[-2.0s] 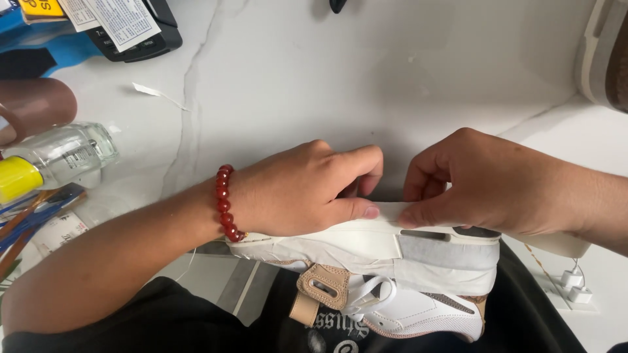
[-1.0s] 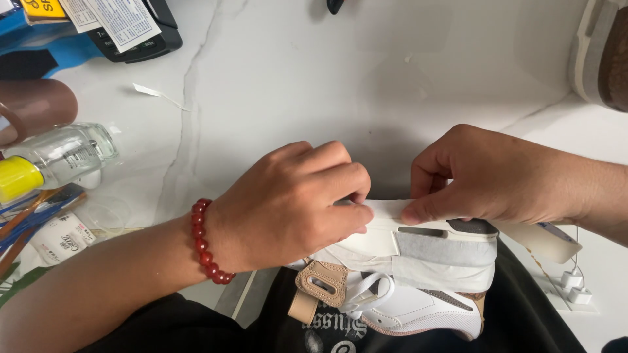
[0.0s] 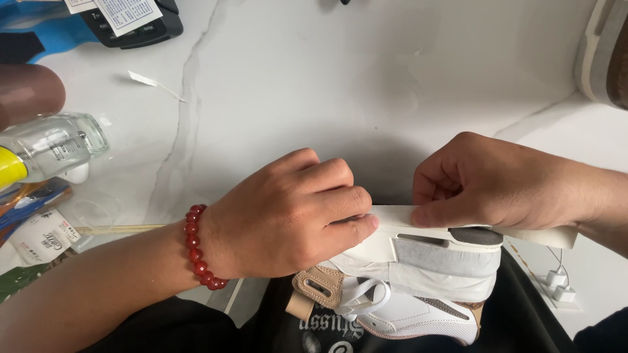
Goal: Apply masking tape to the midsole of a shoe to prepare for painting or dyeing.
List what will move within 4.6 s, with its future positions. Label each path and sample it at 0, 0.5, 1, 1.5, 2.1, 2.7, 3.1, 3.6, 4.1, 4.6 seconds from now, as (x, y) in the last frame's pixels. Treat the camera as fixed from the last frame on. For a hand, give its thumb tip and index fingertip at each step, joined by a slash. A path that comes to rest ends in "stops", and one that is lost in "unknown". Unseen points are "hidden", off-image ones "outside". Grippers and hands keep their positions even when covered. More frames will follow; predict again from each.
white and tan sneaker with masking tape: (378, 271) (370, 272) (368, 271) (373, 257) (365, 254) (364, 255) (361, 257) (362, 257) (361, 260) (364, 263)
roll of cream masking tape: (540, 234) (558, 242) (555, 244) (572, 244) (546, 227) (539, 231) (545, 244) (546, 254) (555, 253) (553, 254)
left hand: (355, 226)/(370, 220) (351, 259)/(384, 234) (342, 255)/(357, 229) (342, 252)/(343, 223) (336, 254)/(349, 212) (339, 239)/(356, 208) (341, 244)/(357, 215) (338, 246)/(335, 214) (337, 246)/(326, 220) (342, 248)/(344, 222)
right hand: (408, 225)/(432, 224) (414, 230)/(437, 223) (417, 235)/(438, 231) (439, 235)/(454, 223) (402, 217)/(428, 220) (399, 224)/(436, 224) (404, 237)/(450, 239) (419, 241)/(458, 242) (423, 243)/(456, 240) (420, 247)/(452, 235)

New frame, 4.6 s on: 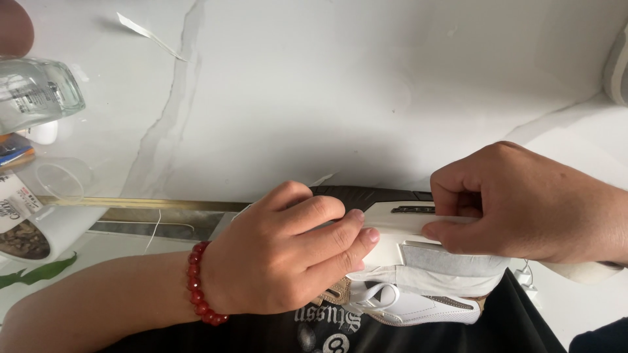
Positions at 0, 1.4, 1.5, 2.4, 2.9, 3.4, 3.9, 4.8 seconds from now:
roll of cream masking tape: (583, 269) (578, 252) (575, 255) (585, 256) (592, 260) (597, 261) (591, 257) (594, 262)
left hand: (363, 255)/(369, 229) (367, 236)/(370, 207) (379, 226)/(370, 210) (396, 232)/(370, 223) (418, 231)/(399, 221) (423, 232)/(407, 224) stops
right hand: (434, 241)/(473, 233) (432, 220)/(480, 231) (429, 217)/(477, 219) (432, 222)/(486, 217) (437, 222)/(490, 230) (440, 226)/(492, 231) (441, 226)/(497, 229) (447, 235)/(495, 229)

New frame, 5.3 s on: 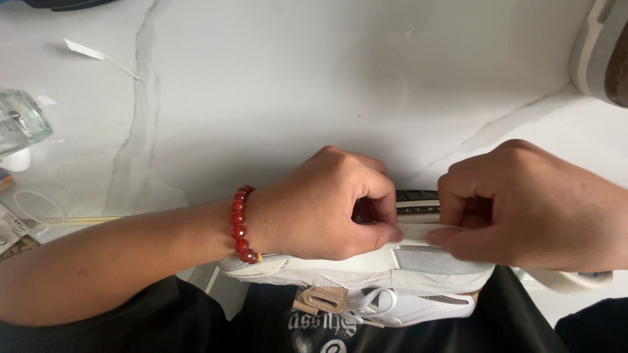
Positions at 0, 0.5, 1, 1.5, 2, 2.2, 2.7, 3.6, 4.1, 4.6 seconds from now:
roll of cream masking tape: (569, 277) (541, 268) (548, 270) (546, 270) (544, 266) (552, 265) (556, 265) (546, 274) hidden hidden
left hand: (396, 240)/(378, 236) (390, 240)/(372, 236) (392, 241)/(373, 235) (385, 238)/(381, 228) (378, 236)/(402, 242) (354, 231)/(389, 240) (361, 240)/(372, 234) (339, 238)/(364, 243) (330, 237)/(355, 234) (349, 243)/(374, 235)
right hand: (435, 248)/(481, 245) (437, 238)/(456, 236) (433, 245)/(451, 232) (441, 239)/(442, 215) (441, 238)/(450, 219) (441, 233)/(448, 219) (445, 237)/(426, 230) (455, 239)/(423, 237) (448, 239)/(418, 235) (447, 238)/(413, 232)

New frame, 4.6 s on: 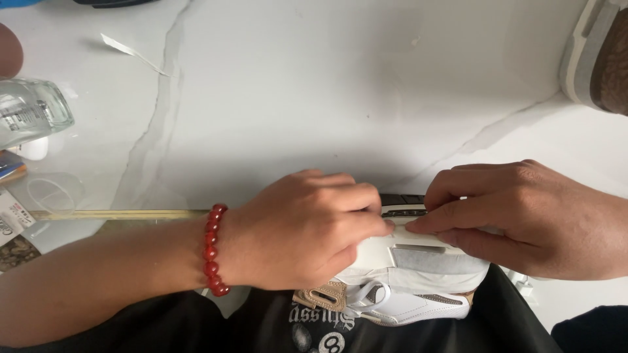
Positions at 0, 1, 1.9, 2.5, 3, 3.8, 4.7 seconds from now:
white and tan sneaker with masking tape: (364, 266) (368, 266) (365, 265) (356, 262) (351, 257) (367, 265) (334, 286)
roll of cream masking tape: hidden hidden (567, 265) (540, 277) (514, 269) (435, 176) (435, 176)
left hand: (355, 240)/(380, 233) (330, 241)/(358, 238) (370, 230)/(349, 231) (415, 226)/(414, 214) (407, 231)/(406, 216) (392, 238)/(420, 218) (386, 257)/(410, 230)
right hand: (451, 242)/(418, 235) (447, 242)/(422, 241) (444, 235)/(438, 235) (473, 240)/(452, 225) (470, 238)/(466, 226) (516, 221)/(522, 187) outside

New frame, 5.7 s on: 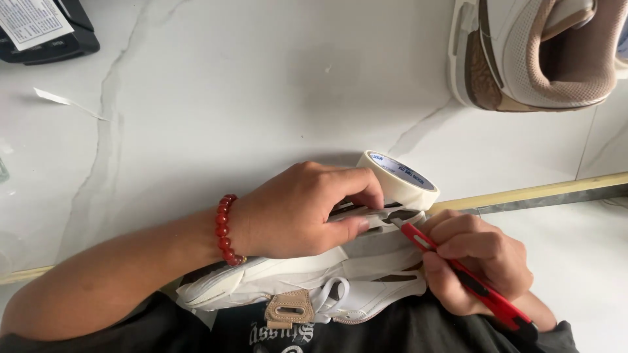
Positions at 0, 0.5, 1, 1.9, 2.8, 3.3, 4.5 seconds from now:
roll of cream masking tape: (398, 180) (398, 180) (398, 180) (420, 178) (430, 169) (428, 167) (410, 146)
red utility knife: (459, 272) (457, 276) (453, 276) (447, 281) (437, 283) (436, 282) (445, 275)
left hand: (365, 231)/(372, 209) (371, 227)/(344, 215) (370, 229)/(344, 218) (377, 231)/(401, 198) (421, 204)/(410, 190) (425, 205)/(407, 191) (419, 188)/(401, 169)
right hand: (431, 249)/(447, 246) (409, 240)/(427, 233) (405, 240)/(424, 237) (407, 245)/(426, 246) (395, 240)/(411, 239) (396, 244)/(410, 244) (418, 253)/(434, 244)

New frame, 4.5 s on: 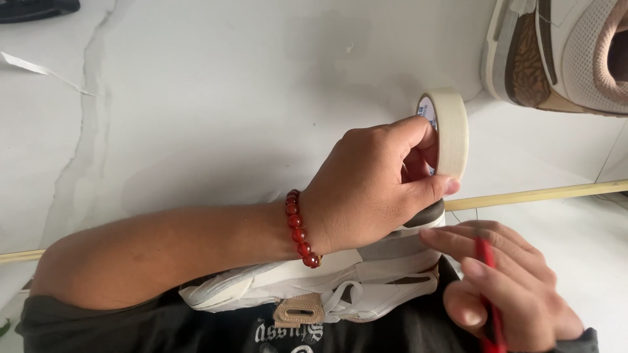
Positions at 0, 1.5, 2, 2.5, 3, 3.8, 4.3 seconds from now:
roll of cream masking tape: (442, 137) (414, 113) (414, 124) (414, 124) (400, 121) (417, 118) (423, 125)
red utility knife: (489, 289) (469, 312) (530, 283) (499, 249) (438, 219) (425, 219) (443, 223)
left hand: (456, 186)/(434, 164) (435, 162)/(412, 150) (380, 231)/(377, 210) (360, 260)/(362, 230) (357, 254)/(373, 219) (358, 255)/(382, 224) (355, 254)/(380, 218)
right hand: (451, 258)/(473, 252) (419, 277)/(452, 281) (507, 250)/(473, 224) (422, 230)/(432, 206) (402, 224)/(401, 213) (391, 219)/(393, 203) (411, 219)/(392, 205)

